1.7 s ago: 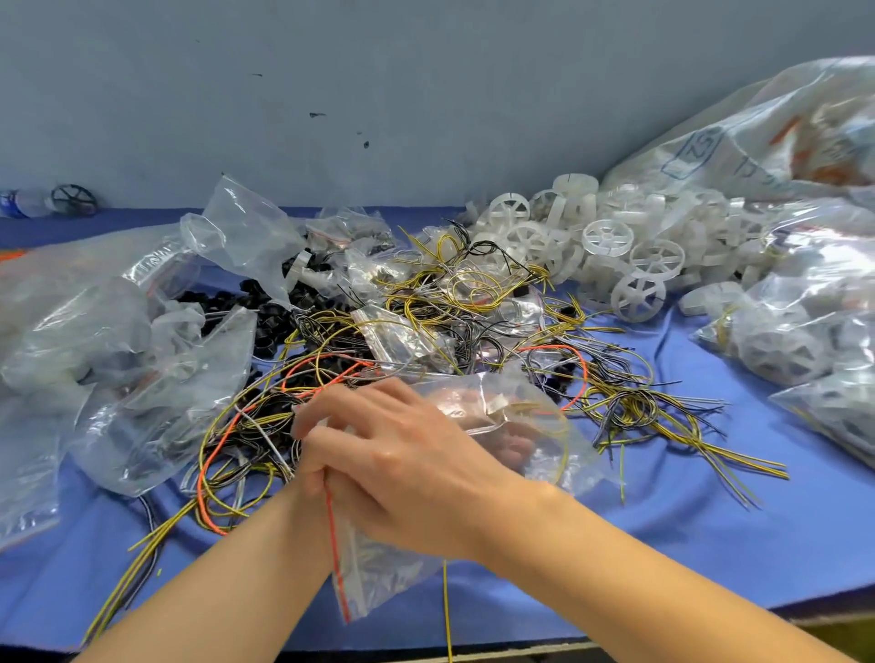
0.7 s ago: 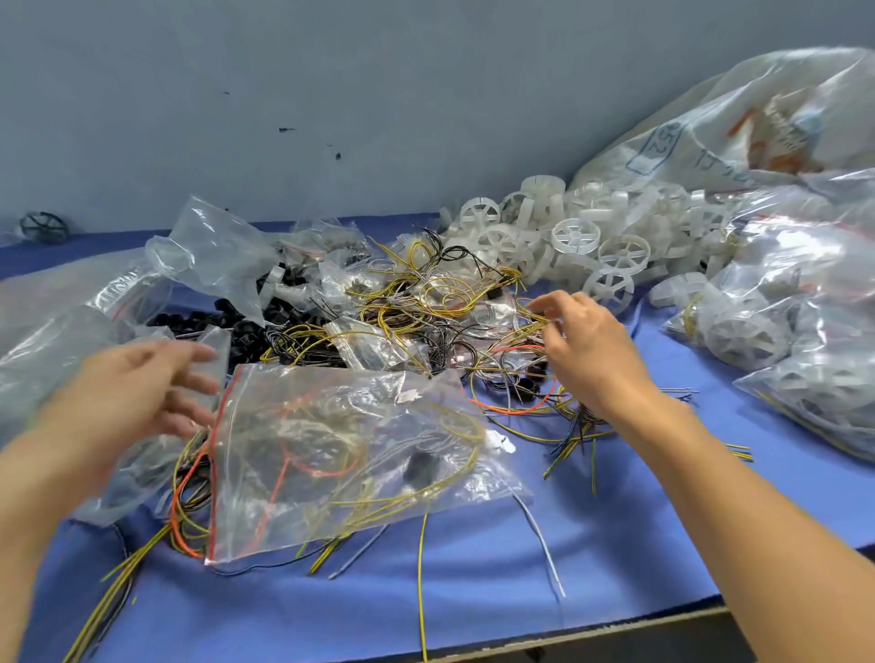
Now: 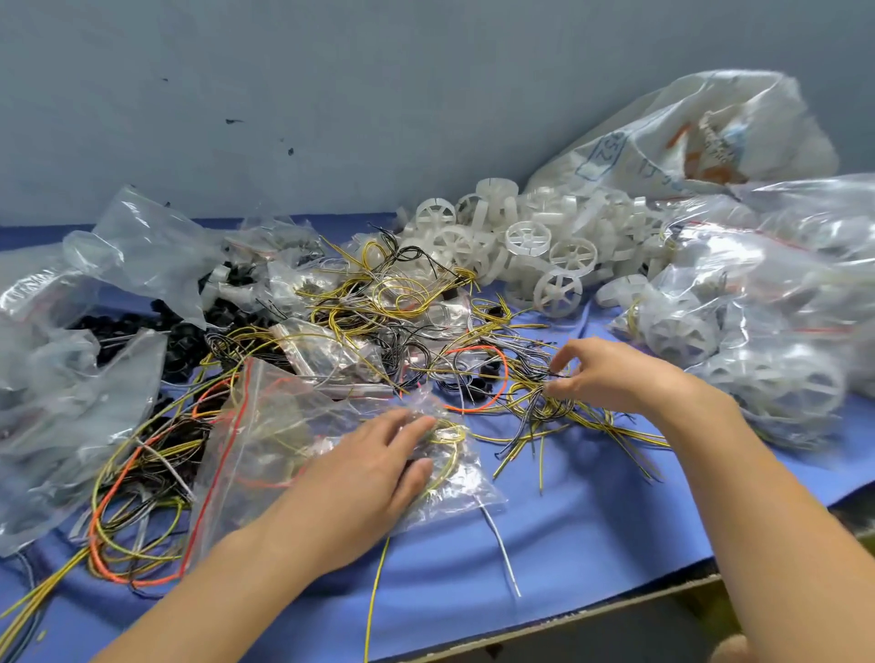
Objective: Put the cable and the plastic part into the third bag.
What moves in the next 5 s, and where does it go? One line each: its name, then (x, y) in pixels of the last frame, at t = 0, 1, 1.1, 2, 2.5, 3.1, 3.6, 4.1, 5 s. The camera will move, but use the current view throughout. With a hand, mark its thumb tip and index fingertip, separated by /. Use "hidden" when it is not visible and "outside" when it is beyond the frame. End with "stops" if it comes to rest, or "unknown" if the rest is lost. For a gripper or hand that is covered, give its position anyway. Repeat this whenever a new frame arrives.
large clear zip bag with red strip: (335, 465) (335, 465) (335, 465) (335, 465) (335, 465) (293, 487) (308, 483) (346, 492) (347, 493)
coiled black cable: (561, 379) (437, 324) (406, 328) (287, 350) (154, 346) hidden hidden hidden hidden
left hand: (430, 462)/(435, 414) (421, 349)/(443, 340) (391, 342)/(419, 347) (257, 368)/(279, 369) (109, 385)/(124, 425) (225, 471)/(195, 516) unknown
right hand: (546, 383)/(551, 371) (454, 315)/(426, 291) (429, 325)/(404, 301) (307, 344)/(294, 342) (263, 353)/(242, 342) (241, 432)/(195, 432) (245, 417)/(221, 420) (335, 320)/(299, 284) (385, 373)/(418, 401)

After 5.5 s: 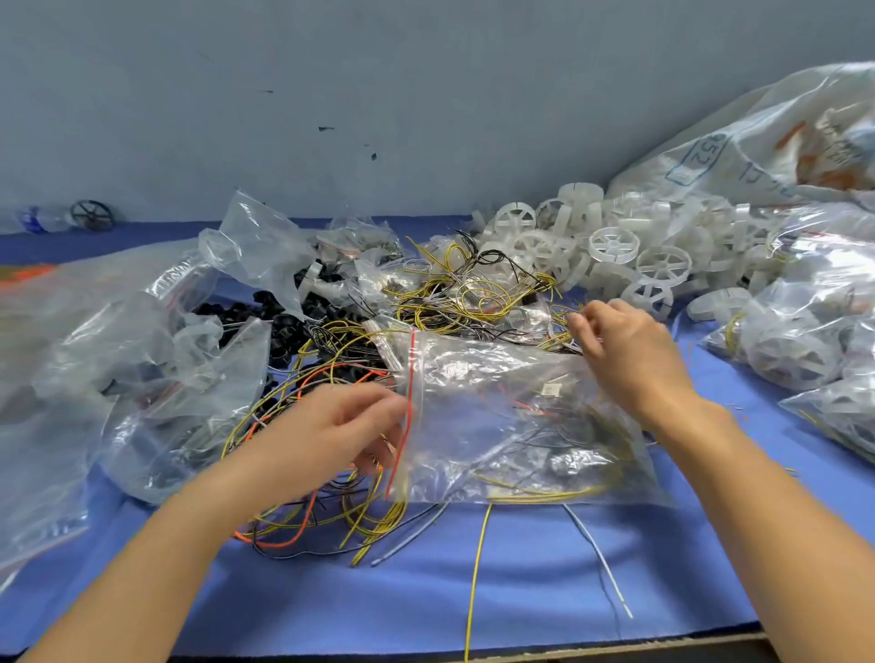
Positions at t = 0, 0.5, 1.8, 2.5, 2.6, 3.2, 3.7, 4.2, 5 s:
large clear zip bag with red strip: (520, 421) (531, 433) (513, 473) stops
small zip bag of metal parts: (392, 342) (392, 342) (398, 342) (399, 344) (401, 328) (372, 300) (390, 250) (402, 280) (434, 319)
left hand: (402, 403)/(413, 428) (357, 381)/(372, 365) (342, 318)/(368, 287) (335, 333)/(364, 320) (354, 337)/(377, 321) (330, 260)/(359, 213) (326, 253)/(367, 271) (390, 317)/(402, 314) (426, 352)/(452, 343)
right hand: (573, 314)/(585, 330) (441, 437)/(429, 449) (516, 304)/(491, 280) (430, 297)/(429, 283) (463, 293)/(456, 282) (383, 280)/(376, 301) (407, 229)/(370, 253) (404, 329)/(388, 321) (444, 351)/(429, 334)

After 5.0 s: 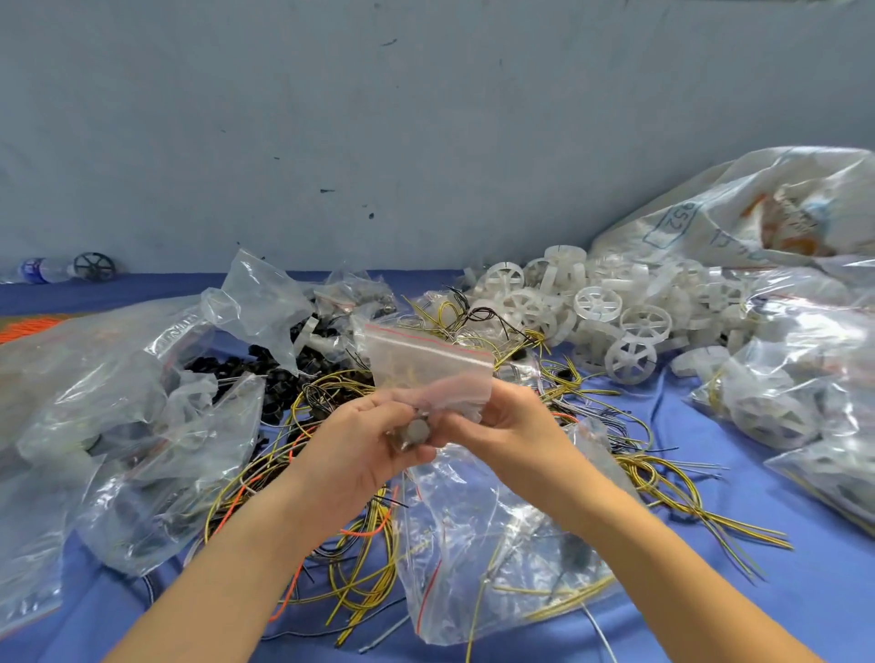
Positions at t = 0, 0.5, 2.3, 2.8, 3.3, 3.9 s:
large clear zip bag with red strip: (509, 536) (509, 536) (511, 508) (486, 536) (495, 536) (495, 536)
small zip bag of metal parts: (427, 383) (454, 385) hidden hidden hidden hidden
left hand: (418, 414)/(444, 404) (439, 409)/(444, 393) unknown
right hand: (435, 415)/(421, 398) (468, 393)/(451, 393) (424, 473)/(392, 490) (425, 468)/(387, 473) (583, 357)/(568, 340) (651, 384)/(647, 375)

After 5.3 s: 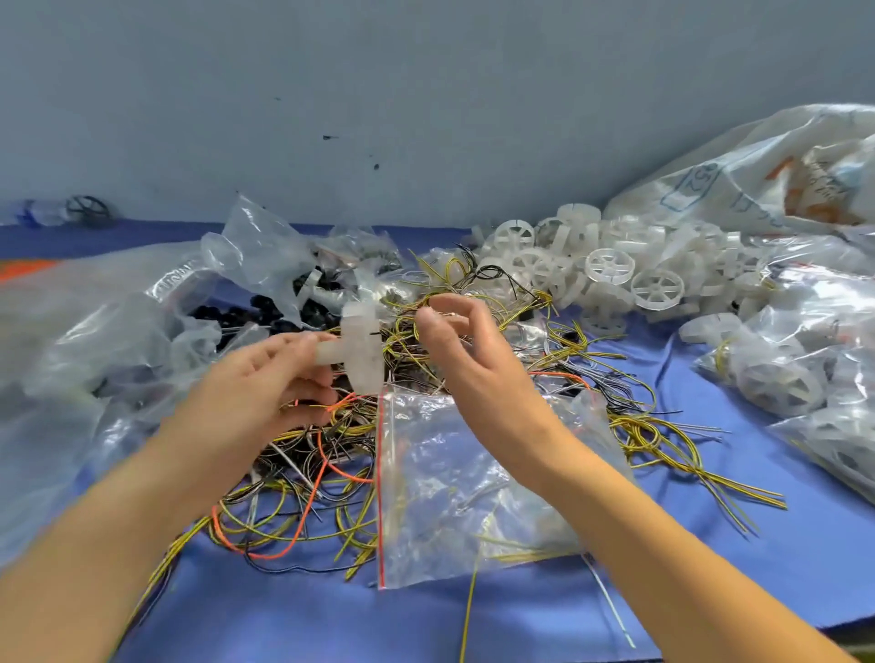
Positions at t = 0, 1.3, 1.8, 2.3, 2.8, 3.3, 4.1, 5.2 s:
large clear zip bag with red strip: (492, 481) (505, 478) (504, 483) (479, 480) (509, 492) (509, 492) (509, 492) (508, 482)
white plastic spoked wheel: (610, 267) (610, 267) (610, 267) (610, 267) (610, 267) (613, 267) (548, 294) (294, 377)
right hand: (411, 326)/(410, 307) (420, 431)/(395, 446) (413, 459)/(394, 473) (567, 321)/(537, 301) (629, 333)/(620, 314) (642, 348)/(630, 343) (575, 288)/(559, 269) (385, 455)/(365, 468)

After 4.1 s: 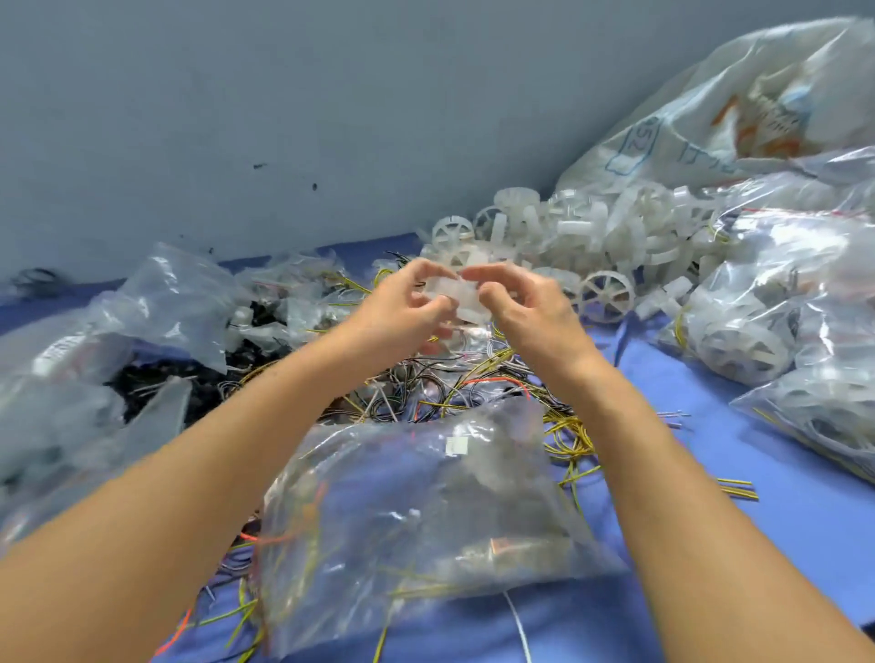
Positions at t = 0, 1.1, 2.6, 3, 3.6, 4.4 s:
large clear zip bag with red strip: (424, 519) (441, 515) (426, 503) (404, 515) (417, 504) (383, 517)
white plastic spoked wheel: (458, 297) (147, 447) hidden hidden hidden (420, 477)
left hand: (452, 302)/(459, 281) (141, 480)/(187, 461) (278, 496)/(283, 524) unknown
right hand: (480, 286)/(461, 268) (268, 517)/(254, 533) (275, 484)/(260, 511) (230, 533)/(232, 536) (390, 365)/(338, 360) (485, 344)/(444, 339)

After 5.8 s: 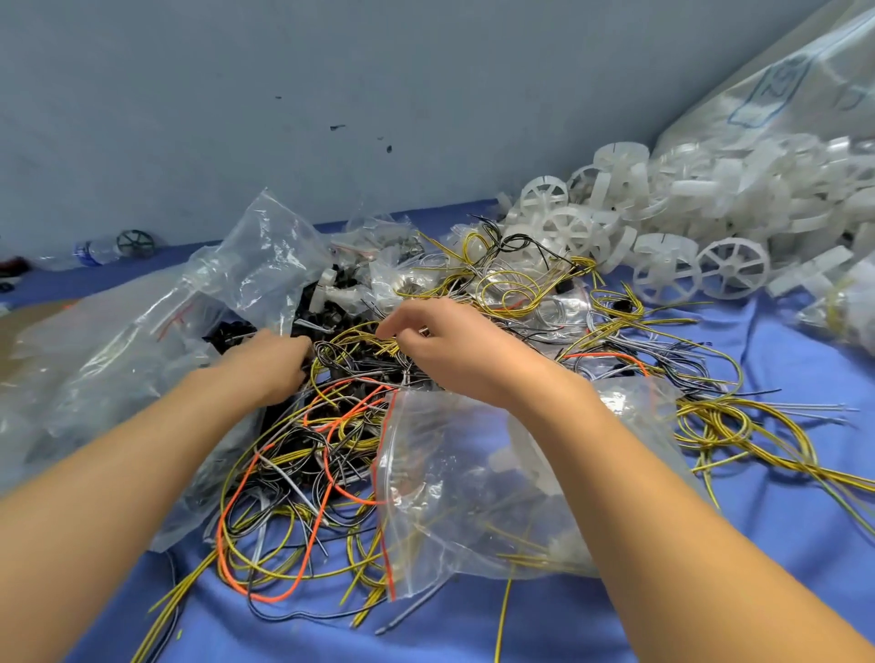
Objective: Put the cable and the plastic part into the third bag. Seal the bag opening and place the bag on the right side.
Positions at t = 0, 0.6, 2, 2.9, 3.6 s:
large clear zip bag with red strip: (513, 485) (512, 494) (561, 341) (445, 251) (430, 402)
left hand: (295, 367)/(294, 362) (371, 468)/(362, 472) (416, 348)/(411, 357) (269, 112)/(248, 43) (390, 241)/(385, 189)
right hand: (410, 326)/(374, 331) (393, 375)/(410, 392) (550, 159)/(545, 182) (672, 59)/(625, 96) (395, 252)/(415, 254)

